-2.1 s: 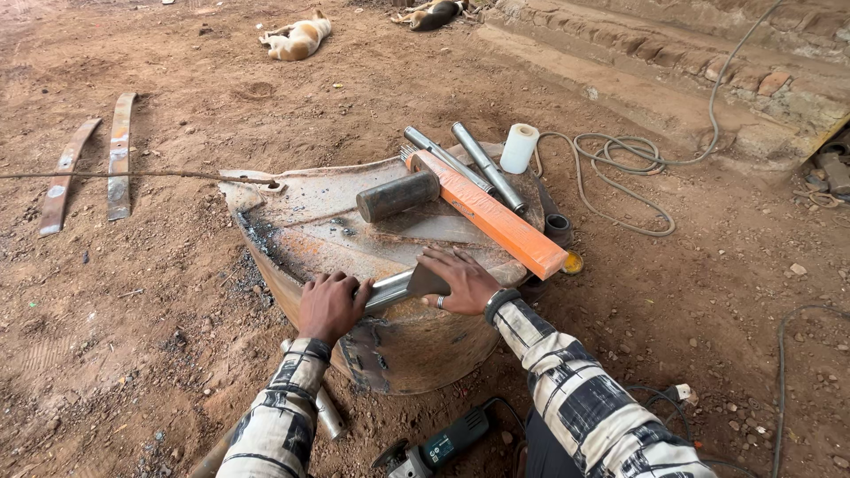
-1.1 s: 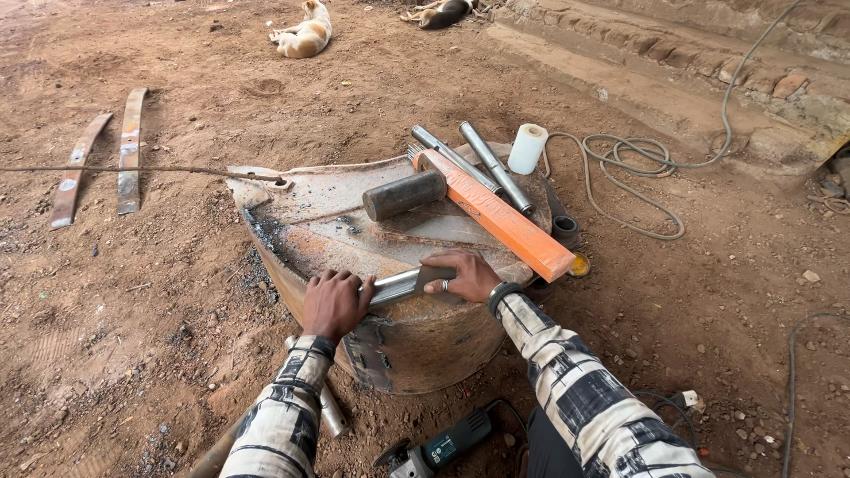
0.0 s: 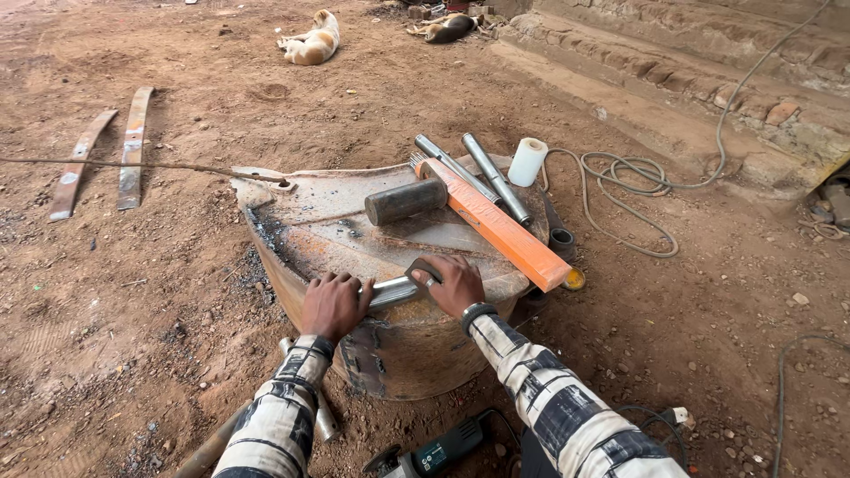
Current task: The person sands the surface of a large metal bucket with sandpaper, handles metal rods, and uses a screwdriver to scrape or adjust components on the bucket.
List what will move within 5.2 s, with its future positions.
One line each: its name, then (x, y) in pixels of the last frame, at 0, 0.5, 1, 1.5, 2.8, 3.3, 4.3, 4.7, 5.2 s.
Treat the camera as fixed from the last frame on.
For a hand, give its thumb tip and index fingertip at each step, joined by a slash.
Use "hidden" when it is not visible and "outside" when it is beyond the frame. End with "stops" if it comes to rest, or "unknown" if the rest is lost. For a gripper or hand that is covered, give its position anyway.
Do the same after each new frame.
piece of brown sandpaper: (424, 270) (424, 270) (430, 267) (450, 262) (452, 263) (451, 265) (452, 265) (452, 265) (444, 263)
right hand: (416, 276)/(426, 258) (416, 274)/(426, 256) (426, 271)/(433, 254) (442, 260)/(454, 251) (439, 272)/(456, 250) stops

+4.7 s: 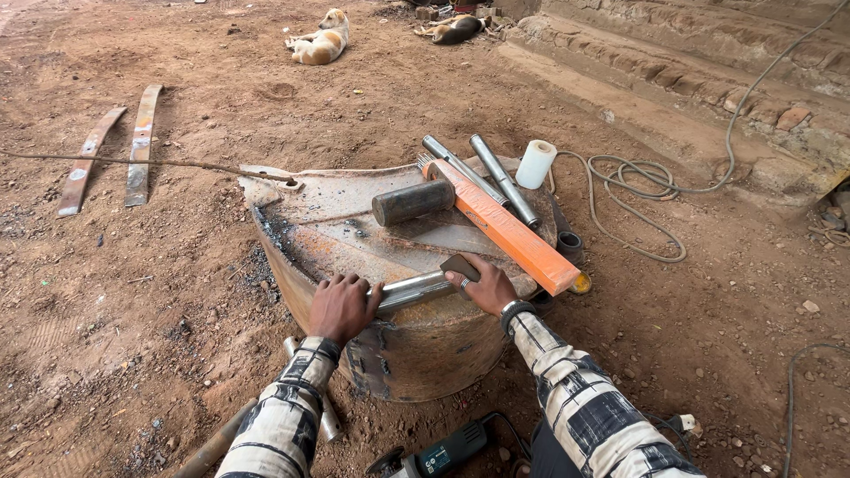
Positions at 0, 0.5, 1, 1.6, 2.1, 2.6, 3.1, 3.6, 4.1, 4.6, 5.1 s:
left hand: (380, 286)/(363, 297) (380, 285)/(364, 296) (379, 285)/(362, 297) (380, 286)/(362, 299) (380, 286)/(363, 298) (380, 285)/(364, 297) (380, 286)/(363, 297) (379, 286)/(364, 298) (380, 286)/(365, 298) (382, 284)/(366, 289) (331, 242)/(307, 182)

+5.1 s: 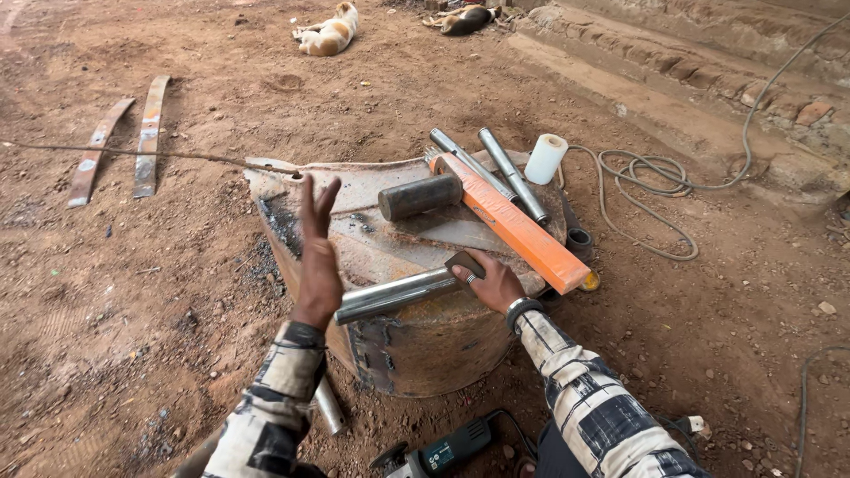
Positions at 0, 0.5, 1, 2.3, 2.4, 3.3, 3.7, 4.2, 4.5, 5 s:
piece of brown sandpaper: (465, 264) (467, 264) (464, 264) (463, 263) (462, 262) (465, 260) (451, 270) (448, 295) (458, 293) (456, 293)
left hand: (339, 234)/(316, 173) (396, 293)/(374, 294) (395, 292)/(375, 289) (407, 304)/(380, 280) stops
right hand: (455, 269)/(470, 252) (455, 269)/(470, 249) (455, 271)/(470, 246) (450, 268)/(472, 244) (451, 267)/(471, 244) (456, 268)/(480, 239) (449, 272)/(451, 245) (442, 274)/(453, 248) (453, 272)/(463, 254) (449, 270)/(462, 254)

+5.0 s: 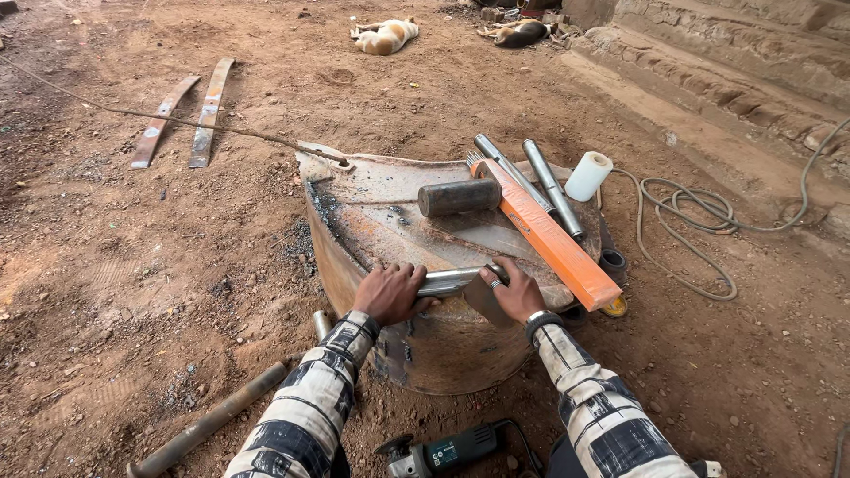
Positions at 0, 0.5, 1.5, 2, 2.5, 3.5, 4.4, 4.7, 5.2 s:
piece of brown sandpaper: (486, 296) (488, 298) (518, 282) (521, 284) (505, 286) (521, 281) (466, 300) (457, 304) (459, 297)
right hand: (482, 273)/(496, 259) (483, 275)/(496, 263) (533, 253)/(539, 254) (527, 251)/(530, 256) (493, 273)/(519, 255) (530, 263)/(523, 248) (469, 277)/(461, 273) (463, 289)/(454, 280) (448, 338)/(455, 269)

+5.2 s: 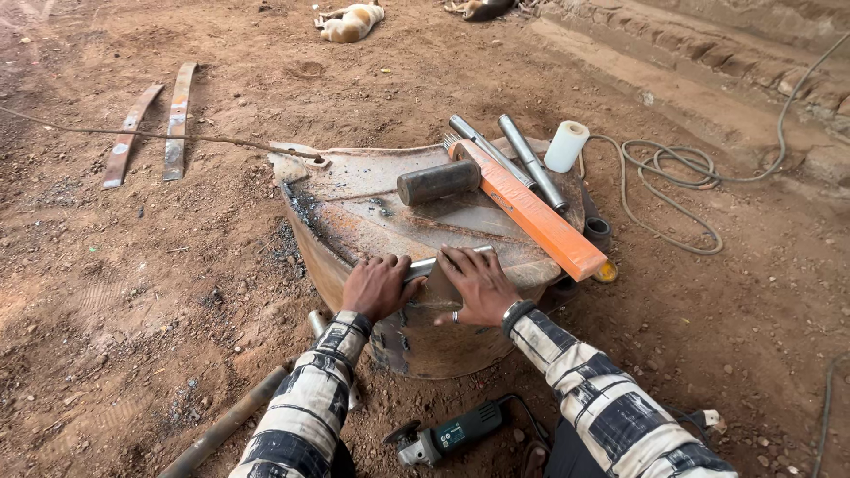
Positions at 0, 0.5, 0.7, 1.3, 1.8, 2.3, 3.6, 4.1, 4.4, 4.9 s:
piece of brown sandpaper: (448, 283) (477, 260) (487, 256) (436, 276) (482, 255) (482, 253) (516, 244) (498, 249) (495, 258) (473, 260)
right hand: (441, 324)/(441, 254) (470, 281)/(482, 238) (501, 274)/(491, 234) (462, 302)/(436, 250) (497, 282)/(492, 235) (495, 285)/(492, 235) (523, 245)/(522, 238) (523, 257)/(506, 249) (512, 276)/(498, 266) (492, 280)/(480, 276)

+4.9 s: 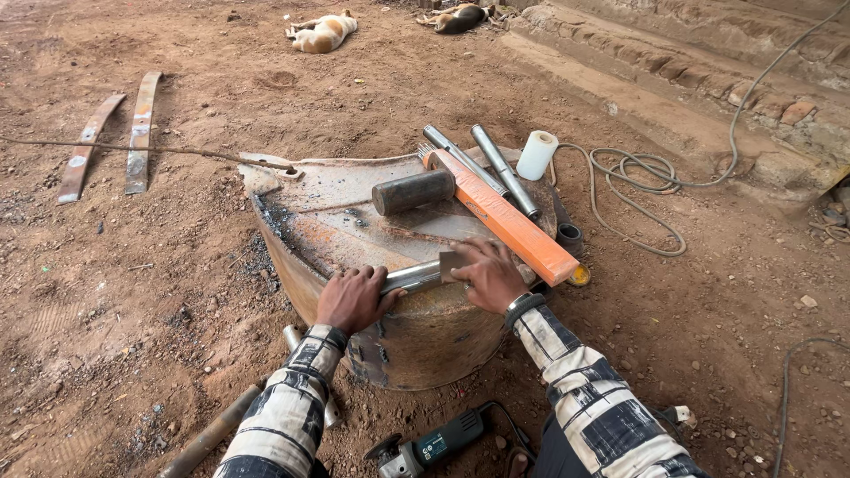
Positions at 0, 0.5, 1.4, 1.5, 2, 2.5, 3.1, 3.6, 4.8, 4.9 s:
piece of brown sandpaper: (454, 267) (441, 267) (432, 259) (425, 262) (430, 258) (422, 259) (429, 259) (484, 235) (433, 258) (441, 255)
right hand: (474, 286)/(461, 282) (464, 285)/(451, 279) (455, 272)/(438, 268) (451, 278)/(432, 275) (449, 276)/(434, 270) (444, 277)/(424, 269) (450, 281)/(430, 272) (491, 244)/(485, 232) (446, 282)/(430, 271) (448, 282)/(432, 267)

